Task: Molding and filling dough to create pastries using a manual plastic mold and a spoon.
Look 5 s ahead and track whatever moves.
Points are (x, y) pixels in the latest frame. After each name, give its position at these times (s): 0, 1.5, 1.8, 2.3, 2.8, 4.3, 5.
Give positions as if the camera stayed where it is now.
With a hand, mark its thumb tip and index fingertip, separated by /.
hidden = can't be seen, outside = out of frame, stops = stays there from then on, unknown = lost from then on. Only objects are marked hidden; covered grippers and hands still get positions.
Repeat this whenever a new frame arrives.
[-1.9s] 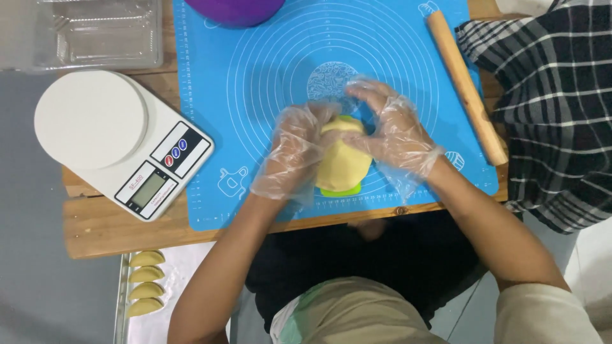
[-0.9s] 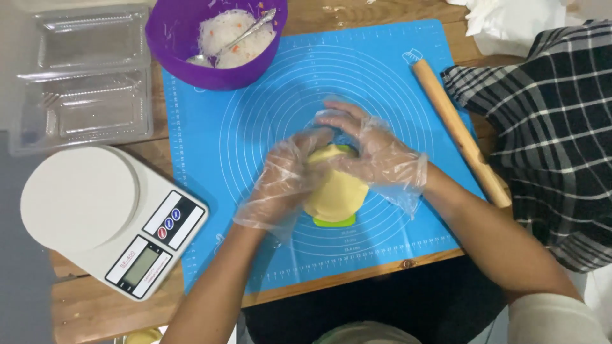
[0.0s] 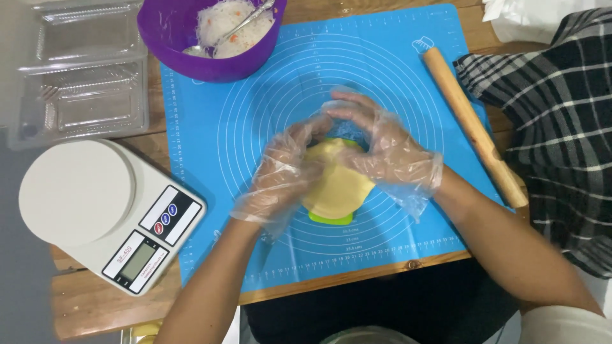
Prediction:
green plastic pastry mold: (333, 202) (331, 201) (330, 198) (330, 198) (329, 196) (322, 192) (321, 192)
left hand: (334, 168)/(343, 128) (324, 159)/(335, 121) (329, 157)/(336, 114) (335, 159)/(344, 121) (328, 160)/(337, 122) (338, 156)/(337, 118) (331, 155)/(331, 114)
right hand: (336, 159)/(321, 111) (343, 149)/(328, 102) (338, 152)/(322, 109) (338, 160)/(318, 108) (343, 156)/(324, 108) (333, 156)/(322, 102) (340, 153)/(329, 98)

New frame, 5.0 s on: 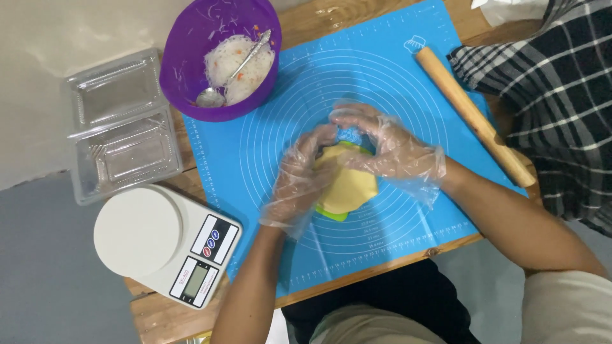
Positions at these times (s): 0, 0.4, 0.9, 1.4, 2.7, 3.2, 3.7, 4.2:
round yellow dough sheet: (345, 182) (343, 180) (340, 177) (320, 159) (318, 161) stops
green plastic pastry mold: (338, 200) (337, 197) (335, 193) (318, 180) (313, 180) stops
left hand: (342, 165)/(336, 128) (339, 164)/(334, 129) (335, 159)/(329, 119) (308, 146)/(303, 118) (307, 156)/(296, 123) (299, 162)/(306, 124) (309, 160)/(310, 144) (305, 160)/(300, 121)
right hand: (349, 164)/(332, 117) (346, 162)/(328, 119) (338, 167)/(324, 120) (348, 195)/(334, 197) (345, 181)/(337, 156) (340, 196)/(337, 167) (356, 210)/(346, 130) (341, 195)/(328, 169)

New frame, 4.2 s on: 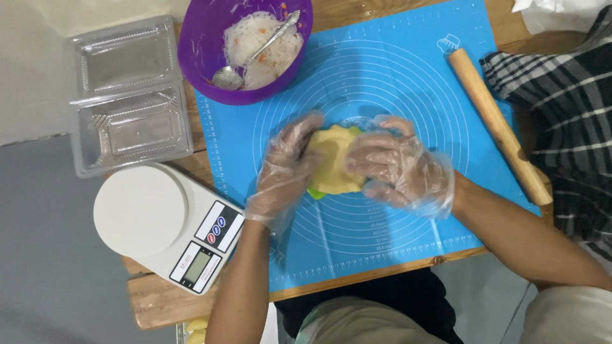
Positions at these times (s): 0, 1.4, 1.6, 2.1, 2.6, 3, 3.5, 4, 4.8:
round yellow dough sheet: (334, 161) (329, 165) (329, 165) (339, 168) (343, 166) (344, 169) (349, 167) (370, 153) (369, 152)
green plastic pastry mold: (326, 179) (323, 183) (324, 182) (329, 184) (343, 171) (344, 172) (350, 171) (364, 163) (366, 157)
left hand: (323, 158)/(323, 116) (321, 150)/(327, 121) (321, 146)/(325, 119) (322, 151)/(329, 125) (326, 160)/(331, 122) (336, 156)/(337, 125) (334, 155)/(339, 127) (365, 132)/(358, 103) (359, 151)/(357, 114)
right hand: (359, 199)/(347, 170) (339, 200)/(318, 168) (353, 196)/(327, 165) (369, 175)/(343, 150) (404, 131)/(355, 136) (406, 121)/(355, 136) (393, 98)/(353, 114) (374, 130)/(367, 107) (378, 132)/(376, 103)

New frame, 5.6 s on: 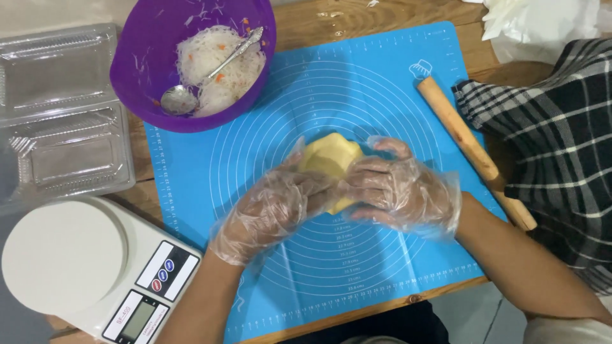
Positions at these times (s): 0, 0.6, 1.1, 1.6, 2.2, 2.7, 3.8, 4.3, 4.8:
round yellow dough sheet: (331, 167) (333, 172) (343, 185) (342, 197) stops
green plastic pastry mold: (331, 177) (333, 178) (339, 188) (342, 198) (342, 196) (339, 195) (340, 196) stops
left hand: (317, 203)/(336, 193) (316, 201)/(328, 190) (335, 200)/(339, 179) (346, 169)/(343, 148) (335, 172)/(325, 154) (336, 217)/(334, 175) (338, 253)/(351, 216) (329, 253)/(343, 215) (331, 217)/(330, 200)
right hand: (349, 218)/(342, 192) (361, 220)/(350, 183) (363, 211)/(349, 172) (334, 181)/(334, 147) (345, 187)/(334, 143) (359, 214)/(344, 188) (377, 230)/(358, 203) (378, 228)/(358, 205) (371, 234)/(356, 206)

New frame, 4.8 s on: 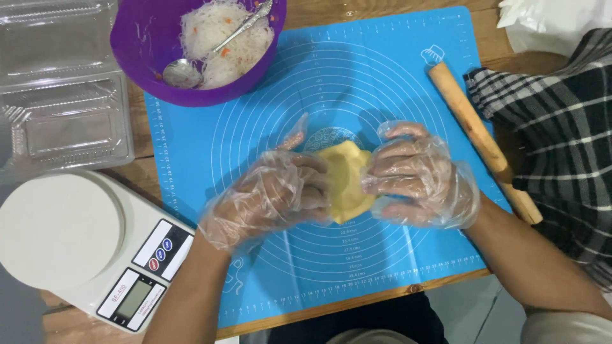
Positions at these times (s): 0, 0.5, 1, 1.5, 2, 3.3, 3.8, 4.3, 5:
round yellow dough sheet: (345, 181) (338, 181) (344, 184) (346, 186) (349, 184) (333, 186) (328, 183) (330, 191) (337, 188)
green plastic pastry mold: (343, 183) (334, 183) (343, 186) (346, 188) (350, 186) (334, 187) (330, 186) (330, 191) (338, 190)
left hand: (337, 202)/(337, 185) (331, 190)/(336, 147) (342, 174)/(339, 143) (356, 165)/(347, 144) (351, 168)/(324, 148) (347, 189)/(335, 148) (349, 188)/(344, 149) (339, 194)/(340, 157) (310, 201)/(314, 137)
right hand: (378, 220)/(364, 191) (357, 240)/(356, 206) (356, 169)/(351, 136) (339, 166)/(345, 111) (351, 177)/(346, 119) (352, 242)/(341, 211) (338, 247)/(324, 207) (351, 235)/(335, 190) (378, 205)/(356, 174)

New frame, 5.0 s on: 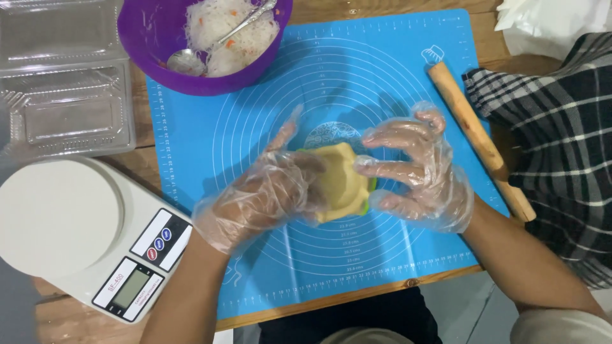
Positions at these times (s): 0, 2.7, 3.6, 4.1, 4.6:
round yellow dough sheet: (338, 182) (332, 178) (324, 173) (319, 176) (317, 180)
green plastic pastry mold: (338, 183) (335, 185) (329, 180) (324, 182) (317, 182)
left hand: (310, 194)/(316, 132) (306, 185)/(314, 142) (319, 166)/(329, 130) (323, 179)/(315, 140) (308, 183)/(311, 133)
right hand: (378, 196)/(357, 167) (363, 188)/(343, 164) (351, 218)/(335, 187) (355, 220)/(329, 187) (373, 211)/(339, 182)

